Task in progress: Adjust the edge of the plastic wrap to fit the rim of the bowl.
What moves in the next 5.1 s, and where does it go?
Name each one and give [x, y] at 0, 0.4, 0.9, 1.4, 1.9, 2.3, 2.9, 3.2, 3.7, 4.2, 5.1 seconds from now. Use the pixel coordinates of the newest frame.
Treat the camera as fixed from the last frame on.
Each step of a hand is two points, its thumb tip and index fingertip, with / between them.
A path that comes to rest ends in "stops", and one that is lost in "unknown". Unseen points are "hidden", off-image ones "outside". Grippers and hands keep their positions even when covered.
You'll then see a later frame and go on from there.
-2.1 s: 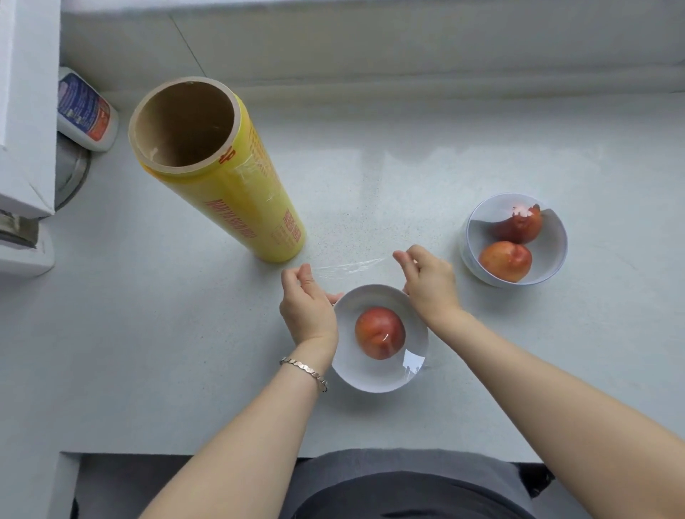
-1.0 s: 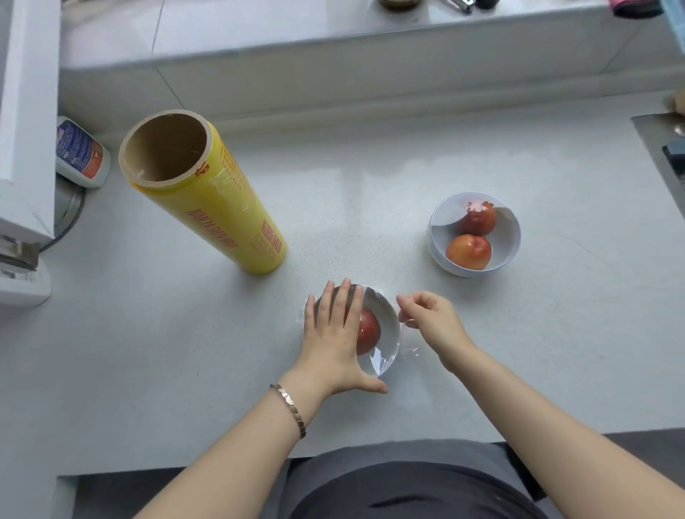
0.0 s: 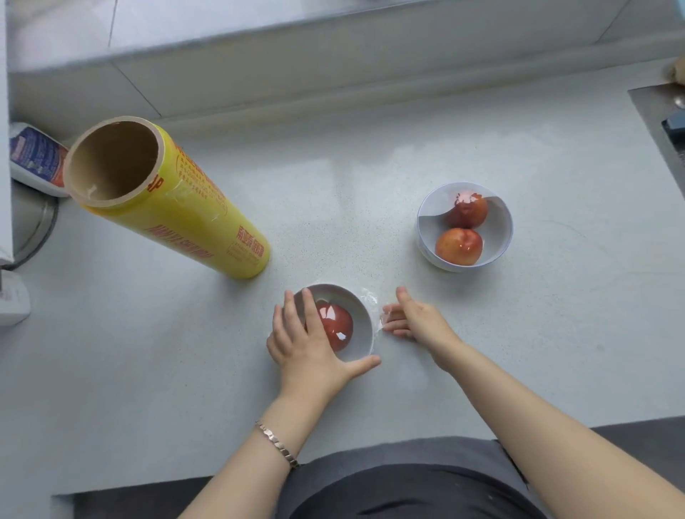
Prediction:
left hand: [381, 358]/[304, 287] [358, 384]/[342, 280] [365, 378]/[343, 278] [364, 359]/[299, 277] [346, 378]/[343, 278] [367, 376]/[347, 280] [371, 371]/[341, 275] [381, 357]/[307, 276] [364, 375]/[340, 273] [369, 366]/[331, 270] [368, 377]/[327, 279]
right hand: [394, 285]/[382, 311] [382, 300]/[380, 314] [401, 286]/[396, 298] [364, 309]/[359, 311] [382, 290]/[378, 301] [389, 281]/[384, 291] [381, 279]/[379, 287] [372, 281]/[367, 314] [387, 285]/[385, 301] [402, 286]/[398, 298] [373, 292]/[375, 305]

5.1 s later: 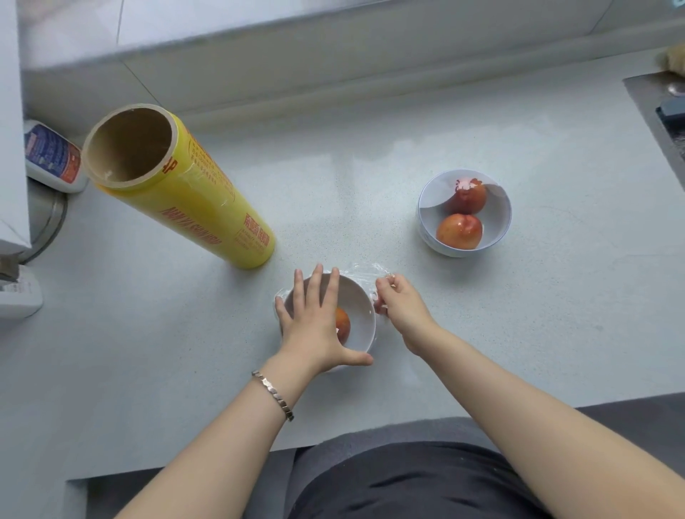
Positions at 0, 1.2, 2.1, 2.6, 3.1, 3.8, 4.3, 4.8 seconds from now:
white bowl with one nectarine: [330, 320] [336, 321] [360, 371] [357, 379] [361, 388] [365, 386] [351, 368] [359, 365]
sheet of clear plastic wrap: [340, 312] [341, 316] [366, 359] [365, 367] [379, 358] [372, 372] [351, 366] [361, 363]
left hand: [373, 358]/[332, 264] [297, 275]/[310, 304] [342, 326]/[340, 321] [357, 359]/[342, 323] [359, 367]/[359, 337] [345, 387]/[344, 322] [345, 368]/[329, 318] [303, 341]/[330, 320]
right hand: [377, 277]/[378, 289] [375, 301]/[362, 316] [390, 352]/[383, 322] [368, 299]/[379, 321] [402, 235]/[410, 253] [378, 283]/[386, 306] [351, 387]/[336, 308] [394, 388]/[364, 331]

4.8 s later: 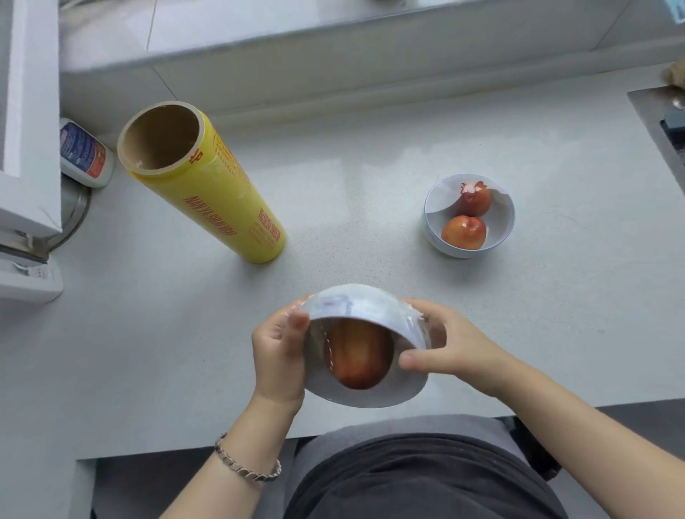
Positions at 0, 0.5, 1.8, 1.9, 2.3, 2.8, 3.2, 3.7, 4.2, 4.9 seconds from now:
white bowl with one nectarine: [364, 346] [387, 365] [374, 366] [375, 364] [385, 364] [386, 366] [374, 354] [366, 353] [386, 353] [368, 362]
sheet of clear plastic wrap: [366, 344] [387, 361] [379, 359] [379, 354] [386, 351] [387, 361] [375, 350] [366, 352] [386, 350] [375, 352]
left hand: [313, 316]/[337, 305] [388, 335]/[386, 306] [373, 355]/[364, 314] [377, 363]/[364, 311] [391, 368]/[384, 307] [385, 364]/[386, 304] [363, 354]/[361, 295] [352, 341]/[346, 296] [391, 303]/[394, 288] [365, 329]/[364, 303]
right hand: [396, 368]/[369, 317] [386, 343]/[380, 330] [364, 288]/[392, 320] [370, 278]/[394, 304] [382, 247]/[396, 275] [366, 293]/[396, 321] [399, 337]/[376, 292] [384, 366]/[357, 310] [383, 314]/[368, 306] [391, 272]/[401, 292]

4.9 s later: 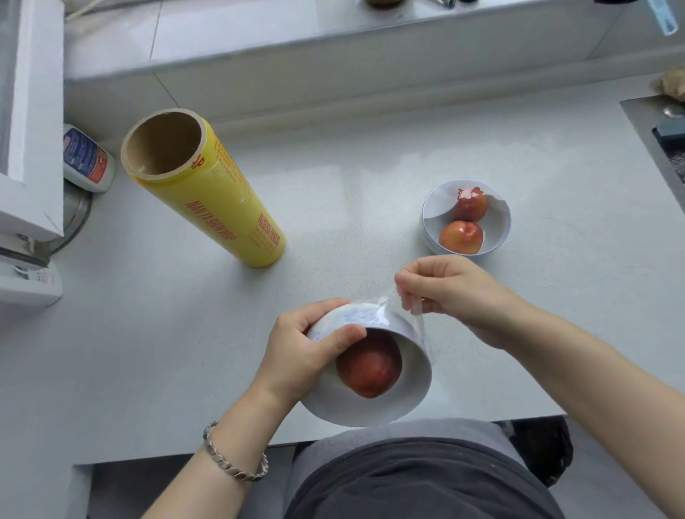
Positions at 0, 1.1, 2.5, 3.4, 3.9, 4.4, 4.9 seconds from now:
white bowl with one nectarine: [366, 364] [372, 368] [375, 351] [375, 365] [376, 367] [386, 373] [379, 371]
sheet of clear plastic wrap: [372, 354] [374, 361] [378, 348] [380, 357] [381, 361] [391, 362] [382, 367]
left hand: [363, 331]/[362, 306] [373, 343]/[369, 309] [348, 301]/[361, 296] [387, 357]/[376, 321] [395, 357]/[379, 321] [392, 369]/[387, 326] [388, 367]/[378, 326]
right hand: [388, 275]/[398, 295] [361, 281]/[381, 302] [403, 329]/[387, 305] [390, 292]/[396, 305] [367, 305]/[390, 332] [402, 250]/[403, 263] [405, 245]/[385, 313]

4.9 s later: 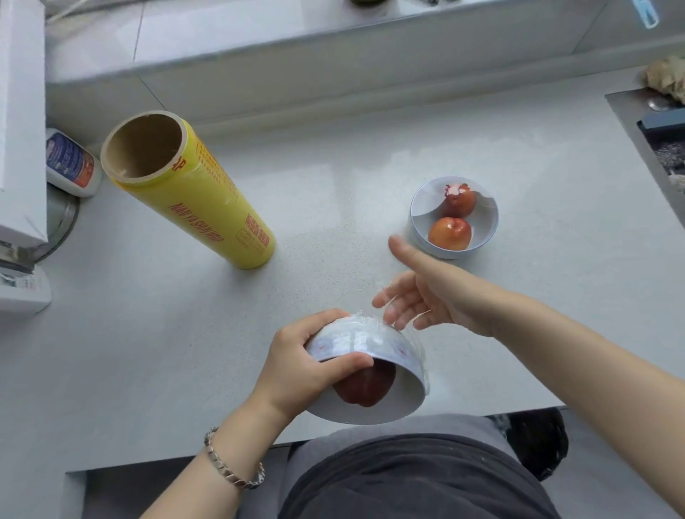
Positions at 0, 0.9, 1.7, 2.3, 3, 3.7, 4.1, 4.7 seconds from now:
white bowl with one nectarine: [365, 369] [369, 362] [353, 347] [365, 339] [370, 348] [365, 359] [365, 358] [378, 361]
sheet of clear plastic wrap: [368, 365] [372, 358] [355, 346] [365, 337] [372, 344] [370, 353] [370, 350] [379, 357]
left hand: [373, 364]/[364, 324] [384, 363]/[362, 301] [341, 333]/[326, 269] [324, 286]/[344, 293] [363, 306]/[364, 296] [372, 340]/[366, 309] [374, 340]/[367, 303] [384, 359]/[373, 298]
right hand: [388, 243]/[372, 311] [356, 295]/[379, 309] [388, 314]/[365, 280] [392, 316]/[362, 307] [372, 288]/[376, 292] [368, 294]/[387, 320] [374, 286]/[394, 305] [360, 283]/[378, 298]

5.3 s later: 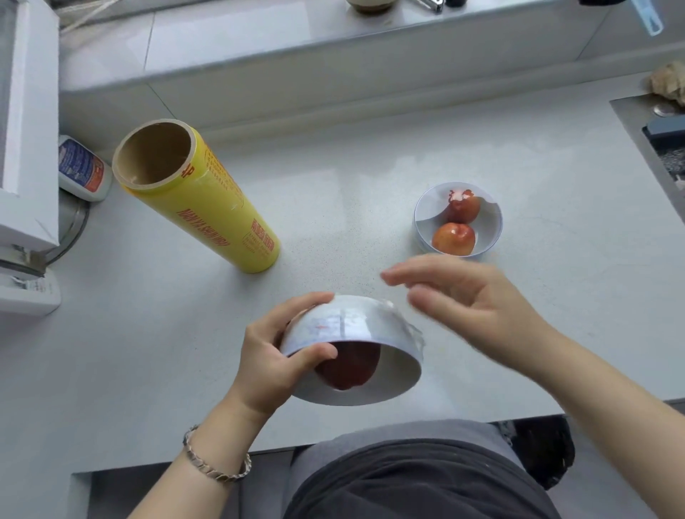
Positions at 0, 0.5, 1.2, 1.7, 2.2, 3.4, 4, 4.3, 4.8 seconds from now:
white bowl with one nectarine: [352, 350] [358, 362] [370, 364] [368, 372] [369, 369] [375, 364] [364, 368] [362, 367] [364, 345]
sheet of clear plastic wrap: [355, 349] [358, 361] [371, 360] [368, 367] [371, 357] [378, 360] [364, 366] [362, 366] [364, 345]
left hand: [339, 347]/[336, 295] [346, 348]/[327, 290] [364, 314]/[374, 309] [359, 329]/[359, 314] [372, 342]/[364, 307] [392, 364]/[380, 300] [372, 372]/[361, 316] [382, 369]/[364, 315] [329, 308]/[331, 293]
right hand: [393, 291]/[383, 277] [334, 358]/[332, 301] [371, 328]/[358, 313] [348, 315]/[356, 313] [356, 268]/[372, 291] [354, 298]/[372, 309] [364, 384]/[346, 317] [357, 382]/[342, 320] [388, 346]/[369, 312]

